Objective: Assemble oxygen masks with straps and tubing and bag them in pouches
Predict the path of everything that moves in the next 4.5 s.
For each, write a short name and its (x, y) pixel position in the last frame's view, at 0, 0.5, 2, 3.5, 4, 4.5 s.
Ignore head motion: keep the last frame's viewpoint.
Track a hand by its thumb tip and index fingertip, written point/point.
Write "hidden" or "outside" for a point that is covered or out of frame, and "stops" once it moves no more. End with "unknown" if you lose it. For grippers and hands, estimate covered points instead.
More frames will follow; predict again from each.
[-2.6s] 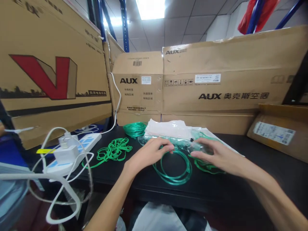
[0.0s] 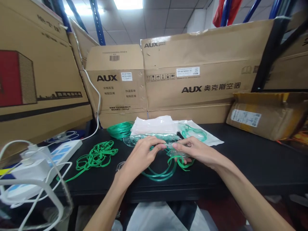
clear oxygen mask with green strap: (176, 150) (176, 150) (178, 148) (176, 157) (188, 166) (195, 171)
coil of green tubing: (159, 167) (160, 168) (159, 166) (159, 164) (161, 173) (167, 186)
left hand: (164, 146)/(167, 147) (162, 147)/(165, 152) (166, 145)/(168, 146) (157, 172)/(158, 161) (170, 200)/(176, 190) (145, 205)/(155, 207)
right hand: (172, 146)/(176, 157) (170, 151)/(175, 156) (169, 148)/(176, 154) (177, 172)/(169, 149) unknown

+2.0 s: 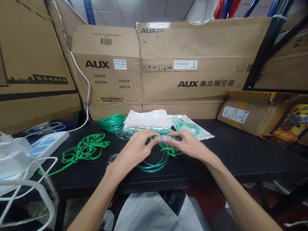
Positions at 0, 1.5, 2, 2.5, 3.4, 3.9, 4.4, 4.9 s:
clear oxygen mask with green strap: (171, 141) (169, 150) (180, 158) (187, 163) (172, 161) (175, 159) (177, 156) (173, 157)
coil of green tubing: (152, 158) (151, 156) (153, 165) (158, 177) (167, 195) (180, 187) (193, 180) (191, 179)
left hand: (160, 137)/(161, 139) (150, 164)/(151, 154) (162, 191)/(168, 181) (137, 196)/(146, 197) (148, 196)/(159, 194) unknown
right hand: (163, 140)/(169, 147) (169, 164)/(162, 142) unknown

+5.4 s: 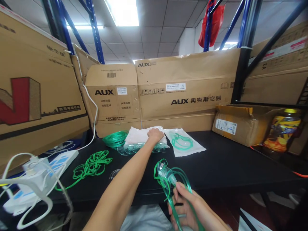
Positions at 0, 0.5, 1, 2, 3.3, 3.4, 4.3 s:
clear oxygen mask with green strap: (165, 173) (167, 172) (180, 179) (170, 175) (167, 181) (167, 181) (172, 180)
coil of green tubing: (183, 198) (185, 197) (197, 200) (192, 204) (186, 203) (187, 202) (201, 209)
white and clear pouch: (144, 135) (143, 126) (149, 155) (143, 162) (130, 175) (130, 174) (153, 160)
left hand: (161, 135)/(158, 133) (149, 123)/(146, 123) (157, 167)/(158, 169) (161, 166)/(167, 163) (156, 165)/(162, 166) (156, 164)/(162, 165) (167, 170)/(171, 170)
right hand: (175, 180)/(177, 199) (179, 180)/(181, 200) (197, 189)/(194, 210) (181, 184)/(189, 203) (175, 196)/(184, 215) (177, 198)/(187, 217) (185, 188)/(195, 209)

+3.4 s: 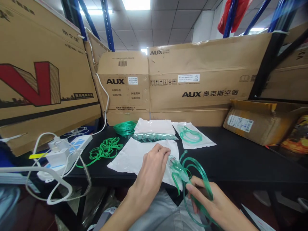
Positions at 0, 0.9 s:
coil of green tubing: (196, 189) (211, 196)
white and clear pouch: (142, 159) (164, 148)
left hand: (167, 152)/(173, 154) (179, 159)/(182, 159)
right hand: (187, 184)/(196, 202) (196, 176)/(205, 196)

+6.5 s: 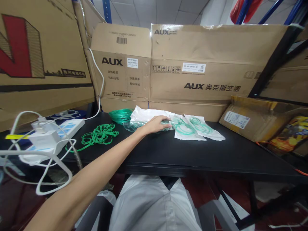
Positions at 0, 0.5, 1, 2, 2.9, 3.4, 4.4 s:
clear oxygen mask without strap: (168, 124) (168, 124) (168, 129) (174, 125) (165, 149) stops
small metal nose clip: hidden hidden hidden hidden (120, 146) (143, 146) hidden
left hand: (172, 126)/(171, 121) (174, 127)/(173, 121) (166, 132)/(167, 122) (158, 129)/(161, 124) (127, 141)/(127, 143) (142, 141)/(146, 143) (156, 146)/(157, 149)

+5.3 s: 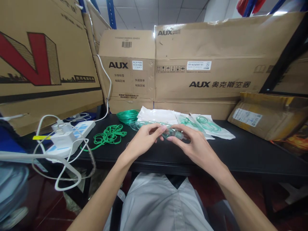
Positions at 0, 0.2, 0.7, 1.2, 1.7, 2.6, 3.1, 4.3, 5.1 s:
clear oxygen mask without strap: (172, 134) (173, 131) (175, 134) (177, 134) (178, 138) (178, 138) (178, 134) (176, 137) (179, 138)
small metal nose clip: (165, 128) (168, 123) (172, 127) (175, 130) (176, 131) (175, 130) (175, 129) (179, 134) (181, 137)
left hand: (167, 126)/(167, 135) (168, 125)/(168, 133) (171, 128)/(170, 130) (174, 132)/(175, 129) (175, 132)/(175, 129) (179, 135)/(179, 127) (175, 131)/(176, 124) (178, 139)/(177, 137) (180, 139)/(178, 139)
right hand: (169, 138)/(168, 130) (177, 126)/(169, 123) (176, 130)/(176, 127) (177, 130)/(179, 130) (177, 134)/(176, 133) (179, 132)/(176, 134) (180, 132)/(180, 129) (180, 137)/(182, 137) (181, 141)/(182, 138)

